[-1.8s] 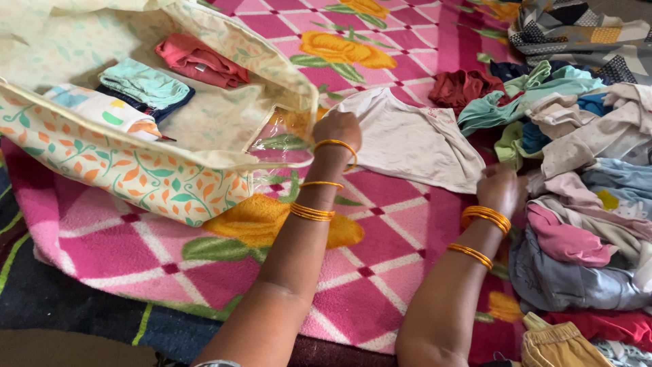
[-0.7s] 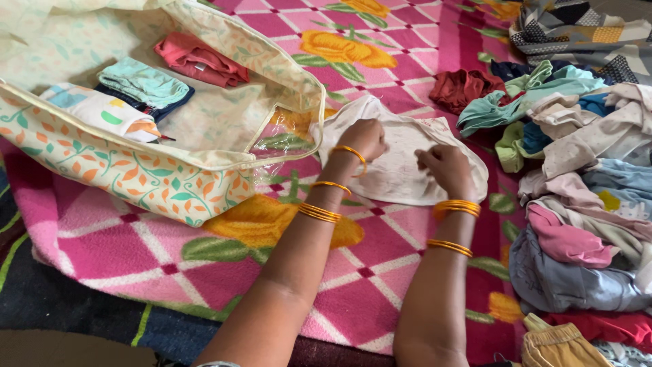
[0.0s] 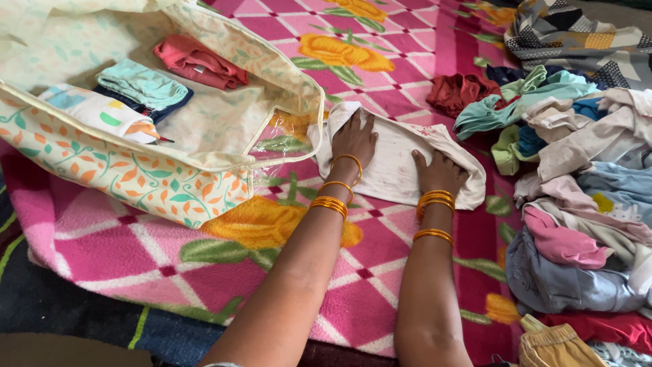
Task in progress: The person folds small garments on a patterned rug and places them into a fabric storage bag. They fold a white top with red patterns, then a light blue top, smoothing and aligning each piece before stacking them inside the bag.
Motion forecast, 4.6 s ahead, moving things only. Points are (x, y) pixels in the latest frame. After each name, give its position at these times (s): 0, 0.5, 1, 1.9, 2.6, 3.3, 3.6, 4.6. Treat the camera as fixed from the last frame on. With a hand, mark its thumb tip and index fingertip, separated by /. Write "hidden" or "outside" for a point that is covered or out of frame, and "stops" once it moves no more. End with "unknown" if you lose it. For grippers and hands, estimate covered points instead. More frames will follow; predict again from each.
left hand: (377, 135)/(370, 114) (383, 147)/(373, 123) (340, 126)/(331, 119) (400, 144)/(393, 129) (424, 179)/(424, 155) (391, 156)/(389, 130) (372, 139)/(367, 116) (326, 127)/(318, 123)
right hand: (414, 153)/(440, 147) (393, 155)/(410, 140) (371, 153)/(377, 134) (394, 151)/(400, 136) (458, 182)/(487, 172) (398, 147)/(399, 140) (385, 149)/(401, 135) (345, 178)/(344, 151)

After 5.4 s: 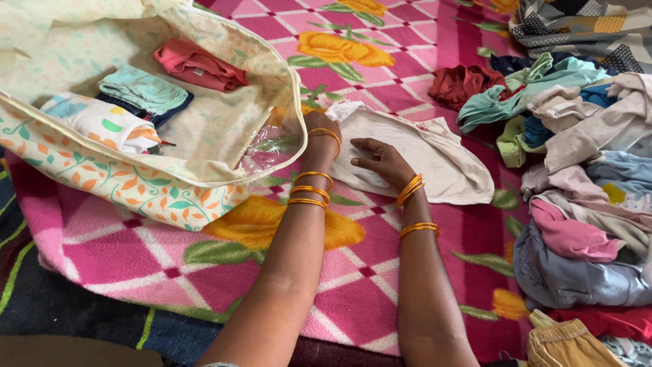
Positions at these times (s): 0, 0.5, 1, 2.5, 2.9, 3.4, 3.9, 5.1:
left hand: (331, 121)/(321, 125) (385, 153)/(373, 150) (352, 123)/(337, 109) (336, 112)/(327, 111) (350, 153)/(334, 148) (346, 148)/(338, 150) (349, 143)/(336, 141) (411, 152)/(414, 145)
right hand: (353, 162)/(352, 142) (405, 130)/(390, 132) (376, 162)/(385, 144) (361, 173)/(361, 166) (336, 196)/(344, 169) (344, 180)/(338, 173) (361, 184)/(359, 178) (461, 161)/(482, 150)

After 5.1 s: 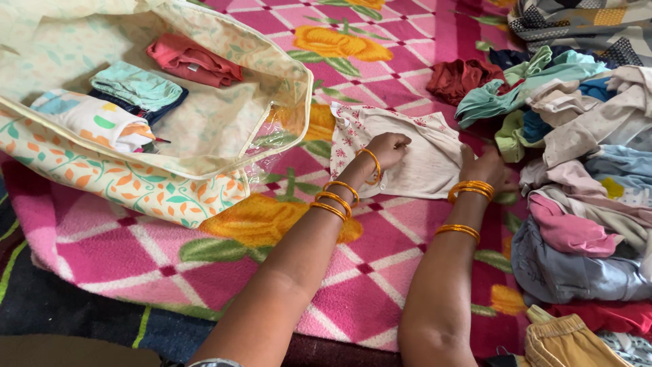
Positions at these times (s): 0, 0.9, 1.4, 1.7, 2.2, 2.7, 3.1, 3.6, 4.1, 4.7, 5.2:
white baby top with red patterns: (407, 153) (409, 154) (393, 149) (397, 153) (400, 151) (398, 150) (388, 148) (391, 150) (384, 151) (386, 149) (380, 149)
left hand: (406, 148)/(408, 141) (404, 138)/(406, 142) (403, 128)/(406, 122) (411, 127)/(412, 117) (419, 119)/(421, 104) (399, 130)/(396, 117) (404, 177)/(410, 166) (370, 118)/(368, 118) (360, 133)/(357, 128) (342, 113)/(327, 109) (336, 98)/(333, 104)
right hand: (456, 157)/(477, 146) (471, 152)/(472, 150) (394, 154)/(398, 148) (451, 169)/(467, 172) (448, 187)/(453, 189) (459, 133)/(462, 128) (437, 136)/(433, 131) (421, 134)/(426, 129) (389, 143)/(401, 139) (369, 135)/(375, 127) (365, 104)/(369, 98)

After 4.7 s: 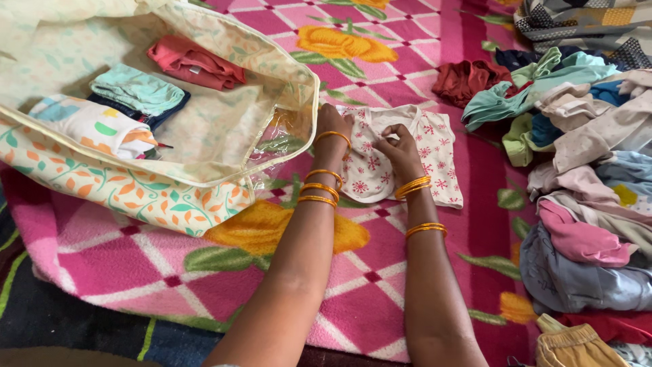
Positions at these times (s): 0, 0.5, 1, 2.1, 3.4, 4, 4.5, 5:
white baby top with red patterns: (392, 155) (385, 154) (379, 155) (400, 152) stops
left hand: (348, 118)/(333, 115) (342, 103)/(338, 109) (338, 111)/(336, 114) (349, 191)/(343, 174) (374, 177)/(372, 167) (383, 185)/(380, 172) (393, 178)/(389, 174) (399, 178)/(398, 177)
right hand: (376, 141)/(382, 133) (371, 109)/(375, 103) (368, 110)/(377, 101) (380, 190)/(393, 181) (416, 179)/(418, 180) (395, 185)/(404, 180) (405, 178)/(410, 181) (415, 183)/(410, 180)

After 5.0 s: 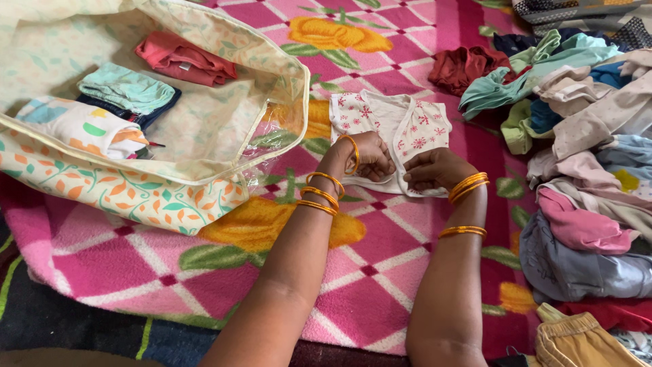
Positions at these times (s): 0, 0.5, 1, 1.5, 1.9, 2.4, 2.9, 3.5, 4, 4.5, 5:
left hand: (392, 170)/(391, 169) (393, 168)/(392, 167) (392, 169)/(393, 168) (394, 163)/(392, 164) (395, 161)/(393, 162) (396, 160)/(395, 161) (394, 159)/(395, 160) (397, 159)/(395, 160) (396, 159)/(394, 159) (396, 155)/(392, 156) (393, 161)/(390, 160)
right hand: (409, 174)/(404, 171) (401, 169)/(401, 174) (400, 172)/(401, 174) (402, 164)/(408, 172) (401, 165)/(404, 169) (402, 162)/(404, 164) (405, 160)/(401, 163) (401, 164)/(401, 165) stops

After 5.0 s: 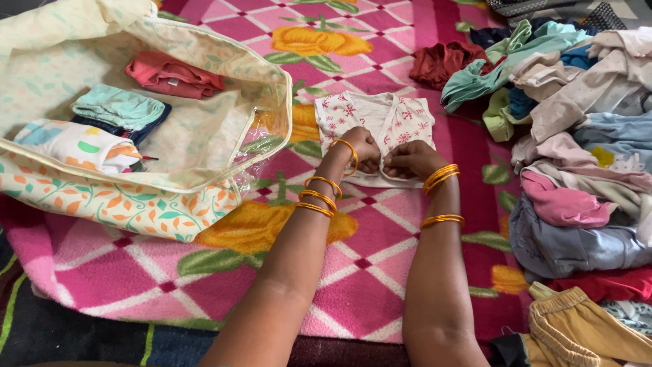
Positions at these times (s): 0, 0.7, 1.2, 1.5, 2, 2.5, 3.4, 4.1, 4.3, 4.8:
left hand: (380, 156)/(377, 155) (370, 139)/(367, 139) (359, 160)/(354, 132) (357, 136)/(358, 130) (359, 143)/(356, 132) (368, 136)/(367, 133) (365, 146)/(362, 144) (384, 141)/(383, 139) stops
right hand: (389, 161)/(386, 163) (400, 139)/(402, 141) (379, 151)/(388, 144) (365, 144)/(375, 135) (367, 140)/(378, 127) (390, 133)/(394, 126) (377, 147)/(390, 145) (393, 142)/(394, 141) (391, 139)/(392, 136) (393, 143)/(393, 142)

